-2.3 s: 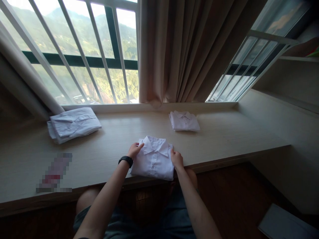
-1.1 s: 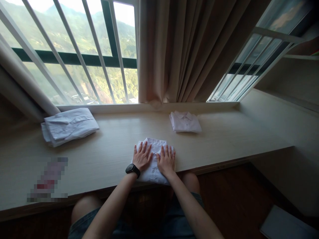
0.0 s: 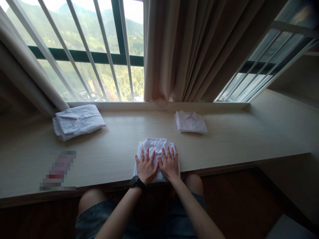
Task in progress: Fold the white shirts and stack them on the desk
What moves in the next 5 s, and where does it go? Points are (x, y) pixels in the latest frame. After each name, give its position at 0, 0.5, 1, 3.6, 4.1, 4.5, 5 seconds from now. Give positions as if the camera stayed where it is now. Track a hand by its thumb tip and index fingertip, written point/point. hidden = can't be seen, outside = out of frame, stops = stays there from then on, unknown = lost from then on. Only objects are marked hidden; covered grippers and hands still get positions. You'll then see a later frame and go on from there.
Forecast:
white collared shirt: (158, 158) (157, 162) (160, 167) (172, 169) (182, 144) (188, 131) (193, 119)
left hand: (158, 162)/(155, 151) (145, 165)/(141, 156) (146, 181)/(145, 178) (156, 183)/(158, 180) (138, 154)/(137, 157) stops
right hand: (160, 158)/(163, 148) (173, 168)/(176, 160) (180, 175)/(181, 175) unknown

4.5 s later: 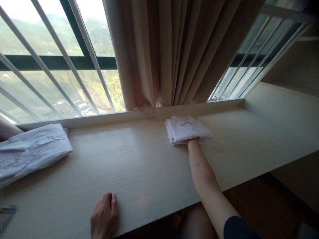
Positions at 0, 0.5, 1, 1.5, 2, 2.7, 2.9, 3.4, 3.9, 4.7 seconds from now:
white collared shirt: (182, 149) (186, 130) (189, 132) (190, 135) stops
white long-sleeved shirt: (33, 150) (33, 150) (33, 150) (33, 150) (30, 148) (22, 139) (40, 150) (45, 144) (80, 219) (96, 215)
left hand: (114, 195)/(114, 200) (113, 196)/(114, 201) (113, 198)/(114, 202) (75, 177)/(76, 183) unknown

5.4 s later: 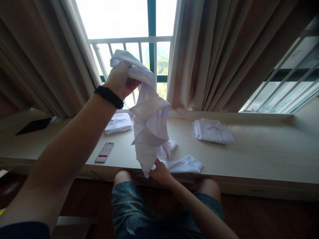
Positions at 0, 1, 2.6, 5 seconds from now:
white long-sleeved shirt: (151, 123) (170, 135) (165, 124) (161, 147)
left hand: (135, 69)/(137, 63) (116, 125)/(112, 126) (139, 89)/(136, 91) (157, 155)/(157, 148)
right hand: (147, 171)/(147, 161) (240, 115)/(241, 114) (202, 94)/(201, 96) (217, 147)/(208, 144)

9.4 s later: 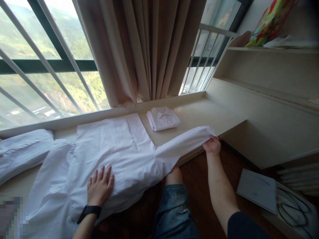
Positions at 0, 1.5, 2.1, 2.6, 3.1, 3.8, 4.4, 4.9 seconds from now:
white long-sleeved shirt: (110, 161) (102, 172) (99, 171) (99, 171) (104, 169) stops
right hand: (210, 136)/(209, 132) (147, 90)/(145, 95) unknown

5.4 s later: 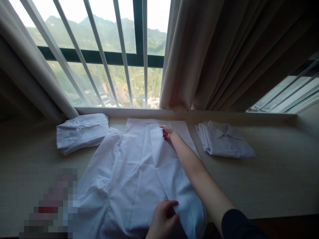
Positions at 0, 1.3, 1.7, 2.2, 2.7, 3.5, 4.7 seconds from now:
white long-sleeved shirt: (145, 183) (146, 181) (149, 184) (150, 186) (151, 185) (155, 176) (151, 174)
left hand: (178, 216)/(180, 205) (177, 213)/(180, 204) (192, 229)/(189, 219) outside unknown
right hand: (158, 127)/(161, 131) (200, 176)/(199, 174) (204, 181)/(201, 178) (203, 181)/(202, 179) (204, 182)/(203, 178) (206, 176)/(206, 177) (204, 177)/(202, 175)

